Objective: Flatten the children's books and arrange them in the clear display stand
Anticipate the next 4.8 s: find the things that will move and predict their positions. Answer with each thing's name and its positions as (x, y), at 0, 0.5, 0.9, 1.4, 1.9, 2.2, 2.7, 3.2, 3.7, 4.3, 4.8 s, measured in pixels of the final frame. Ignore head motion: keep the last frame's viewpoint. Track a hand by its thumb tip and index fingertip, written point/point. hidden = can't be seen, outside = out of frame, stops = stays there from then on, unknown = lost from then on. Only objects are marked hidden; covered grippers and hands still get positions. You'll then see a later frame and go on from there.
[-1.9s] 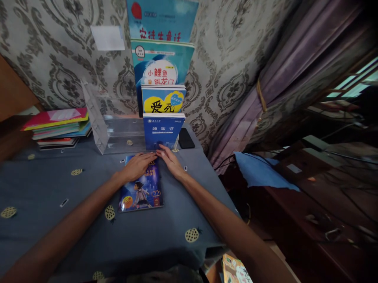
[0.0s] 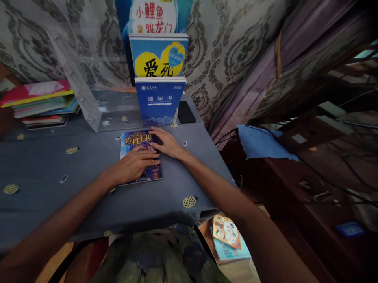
left hand: (146, 163)/(160, 164) (144, 177)/(163, 177) (149, 190)/(163, 180) (114, 198)/(133, 184) (114, 198)/(129, 189) (113, 197)/(131, 185) (112, 195)/(130, 185) (119, 195)/(127, 178) (127, 149)/(127, 139) (127, 142)/(128, 134) (131, 141)/(136, 134)
right hand: (150, 143)/(146, 133) (150, 144)/(147, 133) (149, 145)/(146, 136) (149, 145)/(146, 136) (122, 190)/(110, 182) (121, 177)/(113, 165) (120, 147)/(115, 138) (145, 152)/(142, 141) (147, 153)/(145, 141) (147, 142)/(146, 132) (148, 142)/(148, 132)

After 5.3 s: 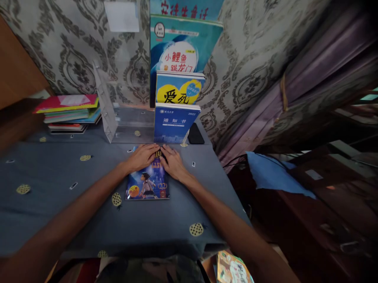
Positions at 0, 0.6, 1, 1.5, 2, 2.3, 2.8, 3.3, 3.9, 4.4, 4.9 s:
blue-purple illustrated book with gold title: (148, 175) (148, 175) (148, 175) (148, 175) (147, 171) (150, 172) (161, 160) (166, 154) (166, 153) (167, 158) (170, 164)
left hand: (154, 154)/(161, 148) (157, 176)/(168, 171) (155, 200)/(173, 199) (144, 171)/(151, 160) (134, 156)/(133, 148) (140, 151)/(140, 152) (142, 135)/(147, 138) (147, 154)/(147, 158) (156, 158)/(152, 149) (155, 162)/(151, 151) (153, 162)/(150, 146)
right hand: (160, 157)/(158, 147) (162, 154)/(159, 147) (161, 157)/(160, 147) (157, 173)/(159, 159) (158, 173)/(161, 159) (162, 170)/(164, 154) (176, 155)/(174, 142) (182, 160)/(179, 154) (176, 161)/(176, 155) (179, 163)/(176, 156) (180, 163)/(180, 151)

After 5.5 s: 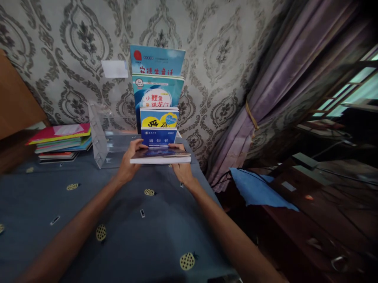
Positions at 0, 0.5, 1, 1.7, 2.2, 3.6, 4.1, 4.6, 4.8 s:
blue-purple illustrated book with gold title: (160, 156) (161, 142) (157, 142) (159, 147) stops
left hand: (147, 155)/(143, 141) (148, 146)/(145, 147) (144, 148)/(141, 150) (147, 153)/(141, 152) (146, 148)/(142, 149) (145, 147)/(142, 146) (145, 151)/(145, 144) (143, 146)/(144, 141) (144, 147)/(145, 139)
right hand: (171, 154)/(170, 147) (171, 148)/(169, 144) (169, 149)/(168, 146) (171, 152)/(171, 147) (172, 150)/(170, 142) stops

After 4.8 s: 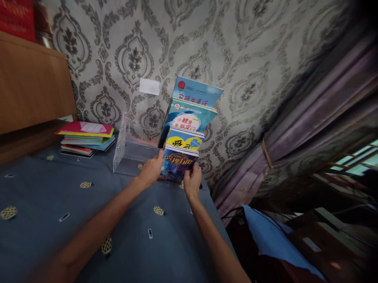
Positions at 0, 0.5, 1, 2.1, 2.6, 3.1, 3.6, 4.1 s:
left hand: (162, 161)/(164, 154) (161, 158)/(162, 151) (156, 166)/(155, 167) (160, 174)/(158, 167) (162, 160)/(164, 149) (162, 160)/(166, 147) (152, 155)/(159, 150) (148, 161)/(154, 155)
right hand: (188, 171)/(189, 161) (188, 172)/(189, 162) (187, 177)/(187, 170) (183, 179)/(185, 172) (188, 166)/(195, 154) (187, 166)/(195, 154) (186, 174)/(195, 163) (183, 184)/(189, 173)

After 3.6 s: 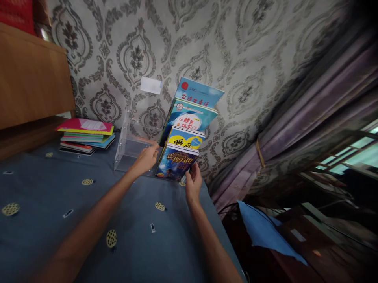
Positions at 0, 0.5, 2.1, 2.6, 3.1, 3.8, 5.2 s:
pink book with white panel: (86, 125) (86, 125) (86, 125) (83, 126) (79, 127) (65, 174) (84, 202)
thin yellow book: (92, 132) (92, 132) (92, 132) (92, 132) (92, 132) (92, 132) (77, 147)
right hand: (187, 171)/(194, 161) (183, 181)/(189, 171) (168, 199)/(162, 193) stops

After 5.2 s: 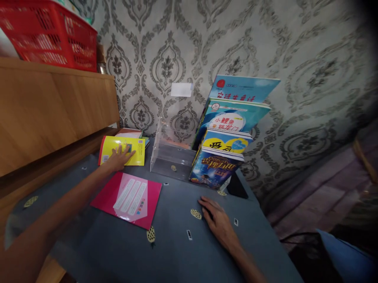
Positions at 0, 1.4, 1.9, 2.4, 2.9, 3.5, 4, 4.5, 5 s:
pink book with white panel: (128, 198) (128, 198) (128, 198) (128, 198) (128, 198) (133, 202) (184, 225) (189, 228) (186, 226)
thin yellow book: (123, 151) (110, 136) (120, 140) (120, 139) (125, 136) (123, 139) stops
left hand: (121, 164)/(135, 152) (131, 137)/(138, 130) (137, 146)/(140, 140) (110, 148)/(117, 142) (118, 141)/(122, 140) (127, 188)/(128, 177) (170, 202)/(169, 190) (174, 205)/(175, 194) (170, 200)/(172, 190)
right hand: (203, 208)/(196, 201) (202, 208)/(196, 201) (203, 208)/(197, 201) (203, 207)/(196, 201) (203, 206)/(197, 201) (202, 208)/(195, 200) (199, 211)/(193, 201) (196, 216)/(195, 201) (202, 216)/(202, 204)

